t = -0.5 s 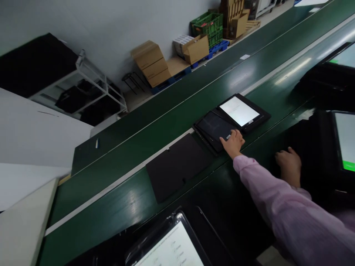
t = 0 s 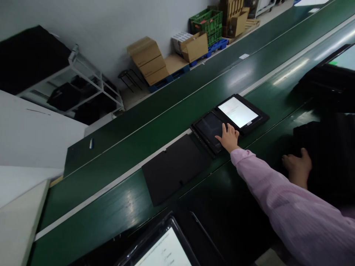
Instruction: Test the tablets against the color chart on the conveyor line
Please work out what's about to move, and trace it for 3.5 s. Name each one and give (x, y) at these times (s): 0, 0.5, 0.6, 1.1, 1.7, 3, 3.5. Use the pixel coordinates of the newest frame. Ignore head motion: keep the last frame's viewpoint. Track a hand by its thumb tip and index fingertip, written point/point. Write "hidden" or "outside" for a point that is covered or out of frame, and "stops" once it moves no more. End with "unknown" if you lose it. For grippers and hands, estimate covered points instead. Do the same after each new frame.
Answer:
tablet with lit test screen: (164, 255) (201, 248) (204, 248) outside stops
right hand: (215, 136)/(221, 126) (215, 207)/(207, 185) (233, 241)/(217, 197) outside/(246, 260) outside outside outside

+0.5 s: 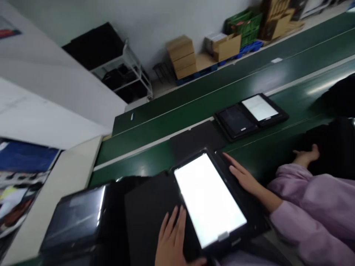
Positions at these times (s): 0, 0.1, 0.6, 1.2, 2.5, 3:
black foam sheet: (153, 218) (153, 233) (149, 241) stops
black tablet tray: (184, 208) (188, 212) (193, 210) stops
left hand: (204, 253)/(185, 215) (206, 251)/(186, 211) (214, 257)/(195, 210) (212, 253)/(195, 212) (210, 251)/(197, 214) (210, 251)/(198, 214)
right hand: (226, 166)/(220, 157) (236, 184)/(227, 165) (253, 226)/(244, 193) (247, 233)/(235, 217) (230, 221)/(222, 204) (239, 207)/(232, 199)

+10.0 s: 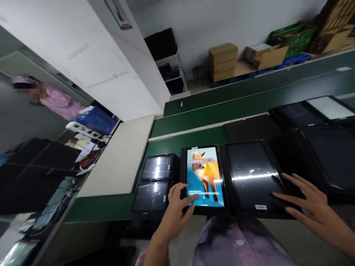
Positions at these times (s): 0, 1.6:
left hand: (189, 203)/(198, 198) (175, 167)/(177, 158)
right hand: (284, 210)/(272, 196) (276, 174)/(271, 159)

